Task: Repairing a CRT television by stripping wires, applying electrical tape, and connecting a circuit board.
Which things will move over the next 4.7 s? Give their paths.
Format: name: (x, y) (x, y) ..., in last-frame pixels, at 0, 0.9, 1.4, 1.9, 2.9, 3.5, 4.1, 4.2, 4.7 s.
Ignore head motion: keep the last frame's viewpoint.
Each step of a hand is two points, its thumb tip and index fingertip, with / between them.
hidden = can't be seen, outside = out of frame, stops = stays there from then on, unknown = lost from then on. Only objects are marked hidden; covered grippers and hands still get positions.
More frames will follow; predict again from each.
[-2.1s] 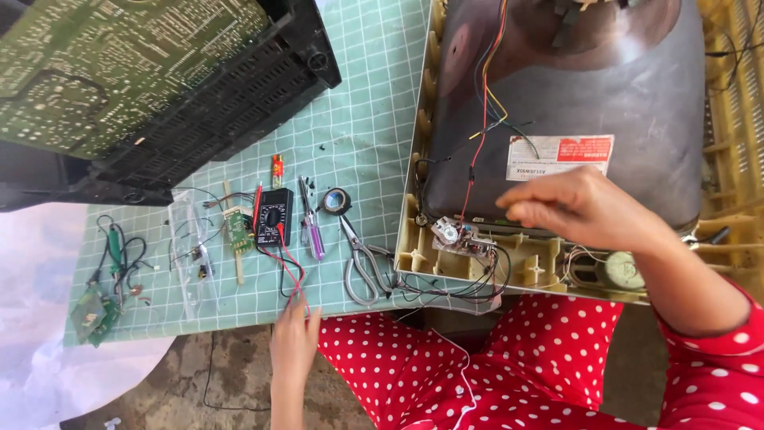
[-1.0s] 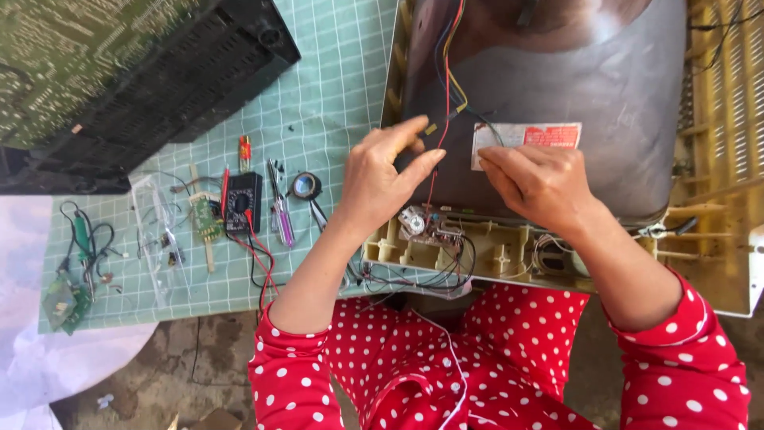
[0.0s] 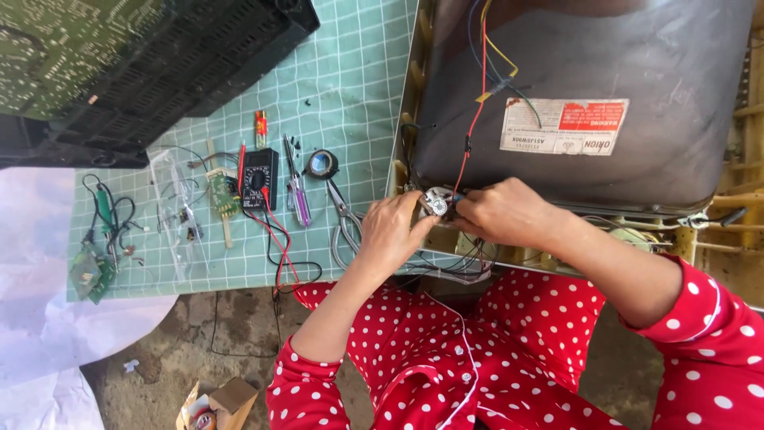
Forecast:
small circuit board with white socket: (438, 204) (465, 159) (405, 130) (416, 159) (400, 181) stops
bundle of thin black wires: (466, 258) (501, 232) (459, 176) (462, 170) (477, 196) (472, 207) (467, 207) stops
left hand: (434, 218)/(418, 194) (485, 203)/(456, 127) (422, 145)/(397, 116) (427, 177)/(403, 147) (460, 199)/(452, 173) (460, 199)/(458, 188) (458, 205)/(447, 176) (458, 208)/(450, 181) (460, 212)/(455, 188)
right hand: (458, 223)/(472, 216) (475, 179)/(468, 173) (467, 187)/(464, 140) (465, 193)/(464, 168) (454, 218)/(454, 215) (468, 189)/(470, 182) (469, 191)/(468, 183) (468, 192)/(466, 184) (471, 186)/(463, 176)

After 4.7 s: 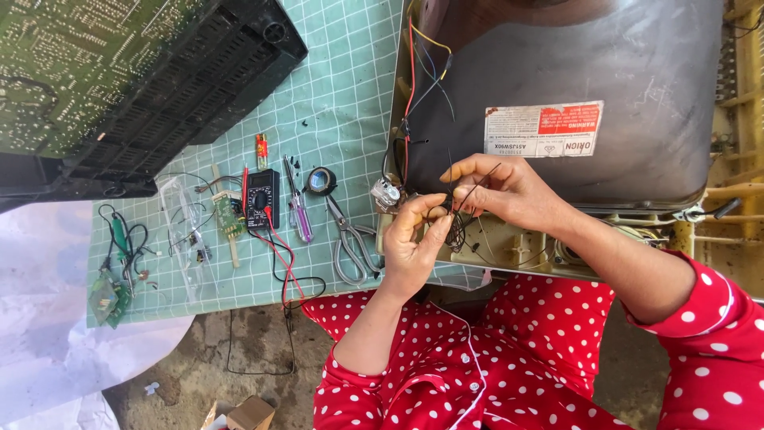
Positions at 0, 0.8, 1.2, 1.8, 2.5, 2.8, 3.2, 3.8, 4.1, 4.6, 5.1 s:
bundle of thin black wires: (455, 220) (445, 219) (458, 218) (448, 221) (449, 223) (446, 221) (446, 229) (441, 225) (439, 223) (446, 232) (443, 237)
left hand: (447, 220)/(441, 197) (425, 214)/(425, 199) (441, 215)/(447, 201) (429, 210)/(434, 205) (434, 214)/(435, 209) (420, 210)/(421, 203) (422, 208)/(426, 201) (416, 210)/(419, 205) (410, 211)/(414, 208) (439, 211)/(431, 199) (432, 213)/(428, 216)
right hand: (457, 193)/(449, 185) (458, 190)/(453, 190) (454, 189)/(451, 191) (453, 193)/(452, 164) (441, 209)/(439, 208) (445, 203)/(444, 200) (446, 211)/(445, 207) (444, 202)/(445, 198) (442, 201)/(443, 198) (444, 207)/(442, 204) (439, 212)/(438, 210)

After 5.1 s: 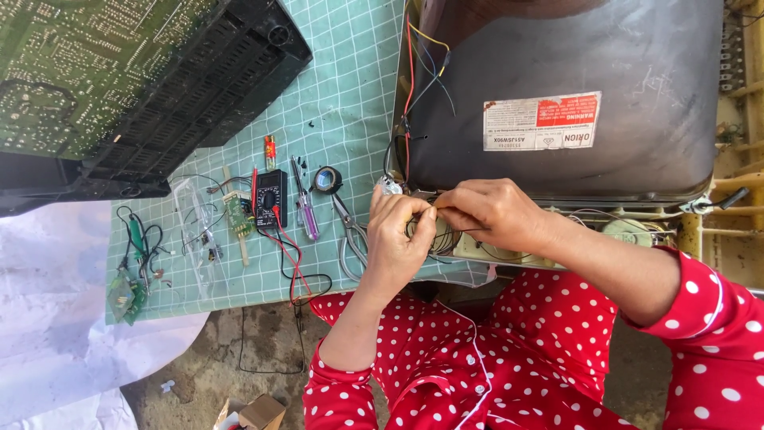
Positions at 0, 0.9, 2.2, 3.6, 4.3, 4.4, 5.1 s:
left hand: (433, 210)/(429, 214) (419, 217)/(419, 224) (416, 208)/(415, 217) (425, 218)/(422, 226) (414, 212)/(416, 221) (415, 212)/(417, 221) (418, 210)/(426, 219)
right hand: (439, 210)/(438, 208) (435, 235)/(434, 241) (445, 213)/(449, 237) (440, 219)/(436, 213) (441, 210)/(430, 201) (441, 208)/(431, 203) (444, 205)/(439, 198)

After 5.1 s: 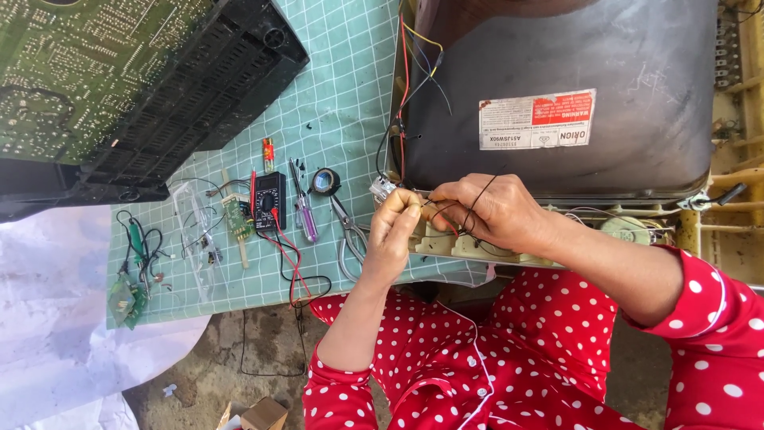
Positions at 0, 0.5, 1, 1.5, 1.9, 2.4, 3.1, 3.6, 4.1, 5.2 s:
bundle of thin black wires: (446, 223) (448, 229) (449, 235) (450, 235) (451, 233) (451, 233) (451, 235) (449, 236) (448, 240) (449, 218)
left hand: (417, 209)/(424, 218) (423, 210)/(423, 220) (424, 215)/(426, 225) (426, 217)/(427, 230) (428, 215)/(429, 205) (430, 213)/(432, 216) (431, 216)/(429, 205) (432, 214)/(433, 217) (431, 218)/(430, 216) (329, 185)/(319, 174)
right hand: (442, 203)/(437, 196) (441, 202)/(435, 197) (448, 209)/(434, 207) (442, 213)/(435, 209) (445, 208)/(437, 207) (444, 208)/(440, 207) (443, 208)/(440, 207) (441, 208)/(441, 209) (439, 212)/(438, 212) (448, 193)/(449, 198)

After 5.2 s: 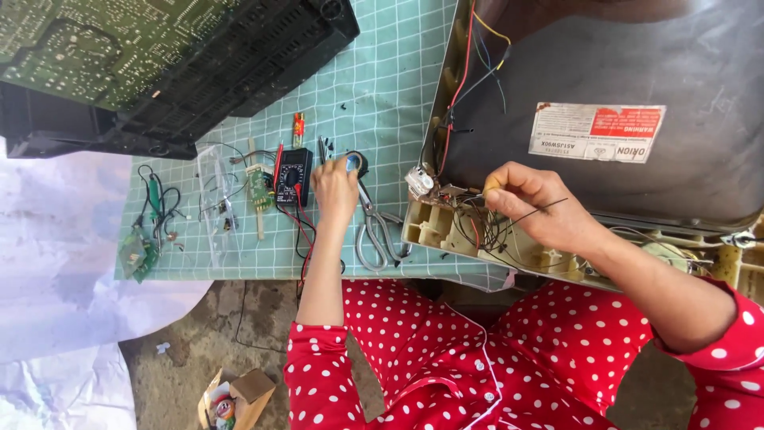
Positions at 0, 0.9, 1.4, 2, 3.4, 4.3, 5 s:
bundle of thin black wires: (483, 222) (473, 249) (480, 257) (473, 255) (480, 249) (482, 244) (487, 252)
roll of black electrical tape: (355, 164) (441, 188) (459, 189) (458, 187) (468, 178) stops
left hand: (357, 171)/(349, 159) (443, 213)/(438, 208) (446, 207)/(439, 197) (455, 209)/(445, 204) (452, 198)/(443, 194) (459, 198)/(455, 193) (467, 214)/(466, 220)
right hand: (487, 196)/(486, 202) (476, 229)/(476, 231) (470, 228)/(472, 227) (466, 223)/(470, 222) (472, 214)/(477, 211) stops

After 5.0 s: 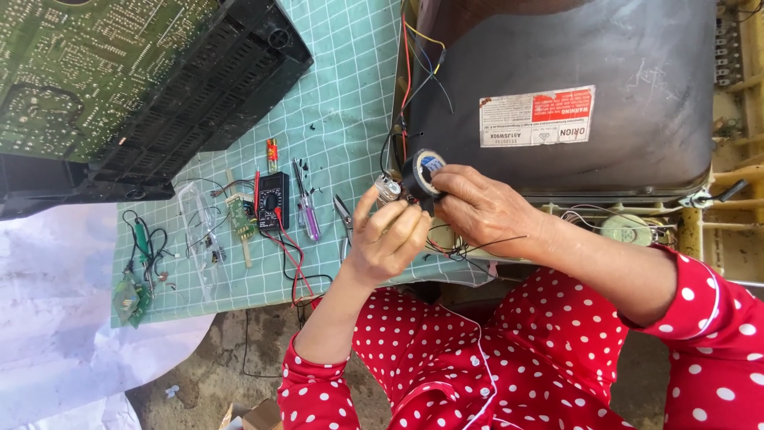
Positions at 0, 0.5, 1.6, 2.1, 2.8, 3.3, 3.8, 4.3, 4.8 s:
bundle of thin black wires: (451, 242) (455, 226) (447, 225) (443, 251) (442, 270) stops
roll of black electrical tape: (425, 174) (437, 154) (449, 146) (471, 255) (471, 314) (457, 314) (457, 312) (459, 312) (465, 312)
left hand: (428, 209)/(427, 215) (405, 203)/(390, 187) (434, 207)/(434, 206) (412, 274)/(411, 276) (419, 309)/(419, 305) (425, 309)/(423, 291) (429, 312)/(430, 305) (436, 314)/(435, 312) (439, 313)/(438, 310)
right hand: (434, 205)/(441, 205) (450, 193)/(454, 189) (455, 199)/(458, 188) (485, 285)/(486, 290) (450, 317)/(447, 303) (437, 302)/(437, 308) (439, 304)/(437, 306) (438, 306)/(437, 309) (443, 306)/(442, 311)

